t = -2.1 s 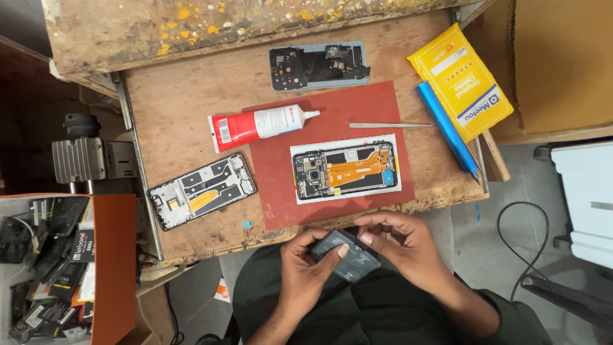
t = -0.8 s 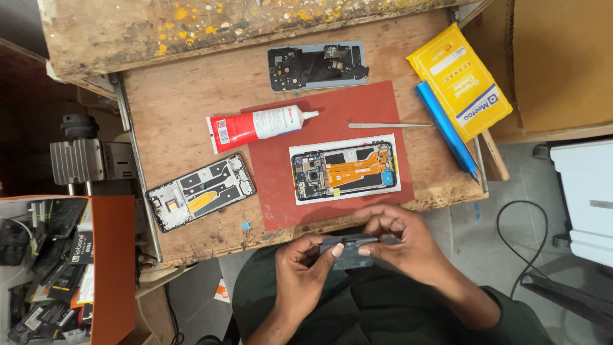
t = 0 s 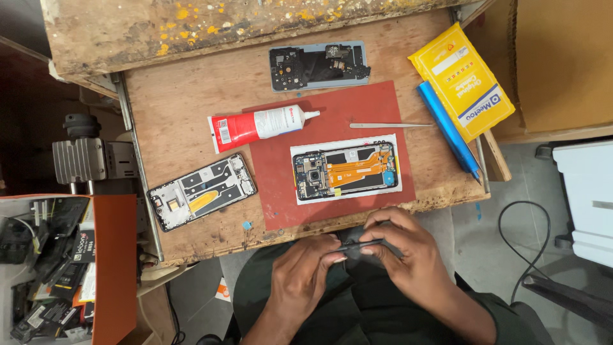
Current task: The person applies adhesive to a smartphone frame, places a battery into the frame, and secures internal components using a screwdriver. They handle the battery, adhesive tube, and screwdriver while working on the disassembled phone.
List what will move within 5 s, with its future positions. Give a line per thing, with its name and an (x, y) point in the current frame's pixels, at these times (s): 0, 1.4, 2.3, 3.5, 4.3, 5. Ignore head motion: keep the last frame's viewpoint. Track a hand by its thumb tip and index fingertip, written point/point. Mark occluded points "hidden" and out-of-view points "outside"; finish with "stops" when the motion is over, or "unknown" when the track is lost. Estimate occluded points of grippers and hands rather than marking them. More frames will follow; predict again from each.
black phone battery: (352, 245) (338, 233) (347, 236) (417, 192) (394, 206) (397, 203)
left hand: (340, 252)/(332, 243) (328, 243)/(323, 220) (333, 244)/(328, 234) (328, 200)/(341, 186) (338, 187)/(341, 179) (307, 215)/(293, 214)
right hand: (365, 252)/(367, 238) (359, 243)/(352, 225) (360, 244)/(354, 229) (428, 183)/(419, 167) (397, 200)/(384, 191) (402, 193)/(390, 185)

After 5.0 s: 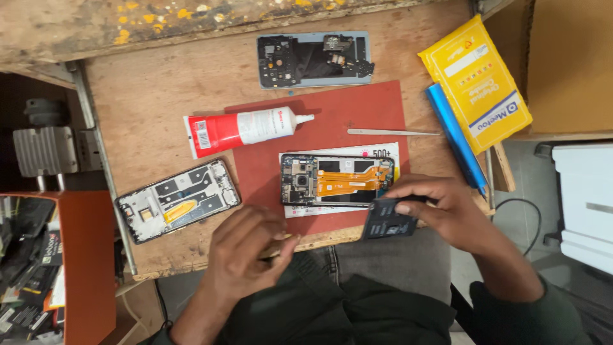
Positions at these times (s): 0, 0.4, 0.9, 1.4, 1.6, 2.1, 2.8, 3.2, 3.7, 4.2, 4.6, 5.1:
black phone battery: (392, 218) (368, 184) (344, 185) (343, 185) (342, 185) (342, 186) (345, 185) (347, 185) (350, 188) (348, 189) (348, 188) (353, 189)
left hand: (293, 234)/(278, 235) (310, 216)/(286, 182) (312, 212)/(297, 176) (313, 210)/(301, 176) (312, 212)/(302, 178) (313, 213)/(310, 186) (314, 207)/(320, 189) (324, 220)/(324, 191) (331, 218)/(331, 186) (331, 218)/(330, 182) (335, 218)/(336, 197) (337, 215)/(341, 194)
right hand: (398, 209)/(386, 199) (376, 178)/(366, 158) (349, 178)/(337, 161) (346, 177)/(337, 159) (346, 177)/(336, 157) (343, 176)/(338, 155) (346, 162)/(348, 154) (373, 177)/(370, 151) (370, 222)/(370, 182) (368, 217)/(364, 201) (371, 212)/(373, 207) (374, 216)/(379, 211)

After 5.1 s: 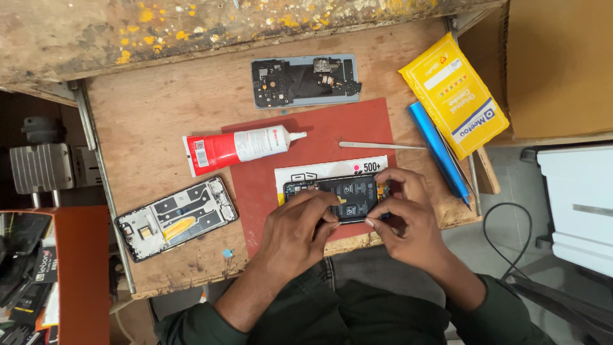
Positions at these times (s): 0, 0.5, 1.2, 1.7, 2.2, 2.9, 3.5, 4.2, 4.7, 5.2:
black phone battery: (347, 197) (349, 196) (348, 200) (339, 201) (333, 201) (334, 203) (334, 199) (328, 204) (332, 204) (335, 203)
left hand: (333, 223)/(335, 203) (341, 219)/(336, 176) (324, 215)/(326, 178) (314, 259)/(320, 228) (312, 262)/(323, 228) (312, 259)/(316, 231) stops
right hand: (367, 223)/(373, 217) (352, 217)/(375, 170) (376, 204)/(398, 156) (333, 202)/(321, 188) (330, 209)/(319, 190) (337, 202)/(315, 182) (333, 208)/(329, 189) (323, 199)/(315, 185) (319, 190)/(315, 184) (321, 193)/(319, 181)

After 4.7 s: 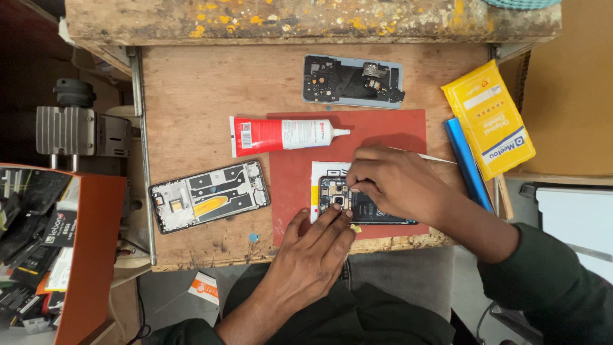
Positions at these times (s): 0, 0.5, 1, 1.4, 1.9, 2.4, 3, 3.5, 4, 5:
open phone frame with circuit board: (369, 200) (369, 200) (367, 201) (367, 202) (366, 201) (367, 201) (375, 196) (371, 194) (364, 196) (357, 204)
small black speaker module: (395, 87) (395, 87) (395, 87) (395, 87) (395, 87) (395, 87) (395, 87) (395, 87) (392, 78) (471, 161)
left hand: (345, 253)/(350, 227) (345, 255)/(352, 226) (347, 262)/(357, 223) (345, 269)/(362, 219) (349, 261)/(375, 222) (357, 255)/(378, 220) (326, 190)/(325, 158) (334, 187)/(338, 172) (349, 229)/(361, 184) (343, 233)/(348, 182)
right hand: (359, 189)/(356, 183) (362, 192)/(361, 180) (358, 183)/(361, 176) (362, 181)/(364, 171) (380, 180)/(382, 175) (389, 181)/(389, 170) (408, 134)/(403, 129) (430, 110)/(414, 101) (390, 89)/(393, 82) (475, 162)/(478, 157)

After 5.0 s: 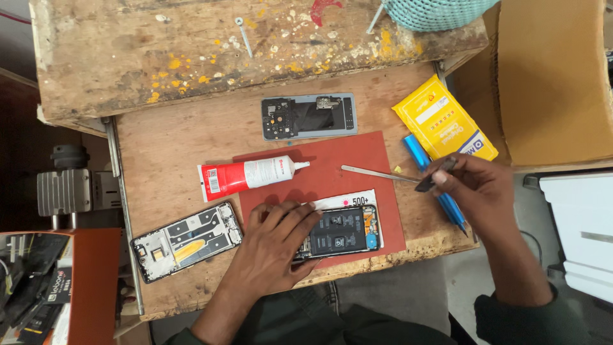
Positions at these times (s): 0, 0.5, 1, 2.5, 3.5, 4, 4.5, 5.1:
small black speaker module: (435, 175) (402, 203) (371, 223) (368, 222) (368, 225) stops
left hand: (318, 263)/(315, 213) (334, 261)/(323, 208) (353, 275)/(350, 227) (356, 282)/(368, 240) (354, 277)/(366, 240) (356, 283)/(366, 242) (363, 286)/(366, 239) (371, 266)/(364, 253)
right hand: (438, 176)/(440, 171) (402, 209)/(402, 182) (372, 231)/(370, 209) (367, 225)/(366, 208) (368, 213)/(373, 212) (371, 208)/(374, 208) (381, 207)/(379, 209) (373, 214)/(376, 214)

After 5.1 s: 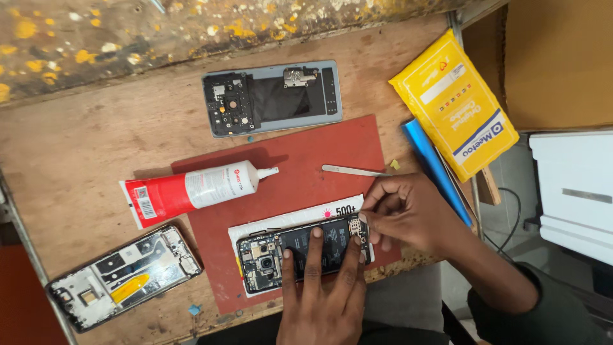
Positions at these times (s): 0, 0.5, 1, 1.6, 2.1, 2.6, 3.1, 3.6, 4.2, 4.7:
blue electric screwdriver: (439, 175) (439, 175) (439, 175) (439, 175) (439, 175) (439, 175) (439, 175) (435, 172) (437, 175) (429, 187)
small silver metal shield plate: (300, 77) (300, 77) (300, 77) (300, 77) (300, 77) (300, 77) (300, 77) (300, 77) (308, 122) (316, 162)
left hand: (362, 284)/(353, 265) (360, 285)/(354, 264) (359, 286)/(354, 261) (356, 298)/(355, 258) (353, 300)/(356, 258) (352, 304)/(355, 259) (352, 310)/(354, 257) (300, 119)/(291, 96) (282, 100)/(285, 94) (311, 166)/(301, 158)
right hand: (363, 219)/(367, 217) (366, 219)/(371, 216) (361, 226)/(357, 212) (369, 218)/(371, 208) (365, 232)/(368, 218) (383, 209)/(380, 200) (454, 149)/(456, 138) (437, 189)/(449, 168) (458, 200)/(448, 184) (450, 212)/(442, 191)

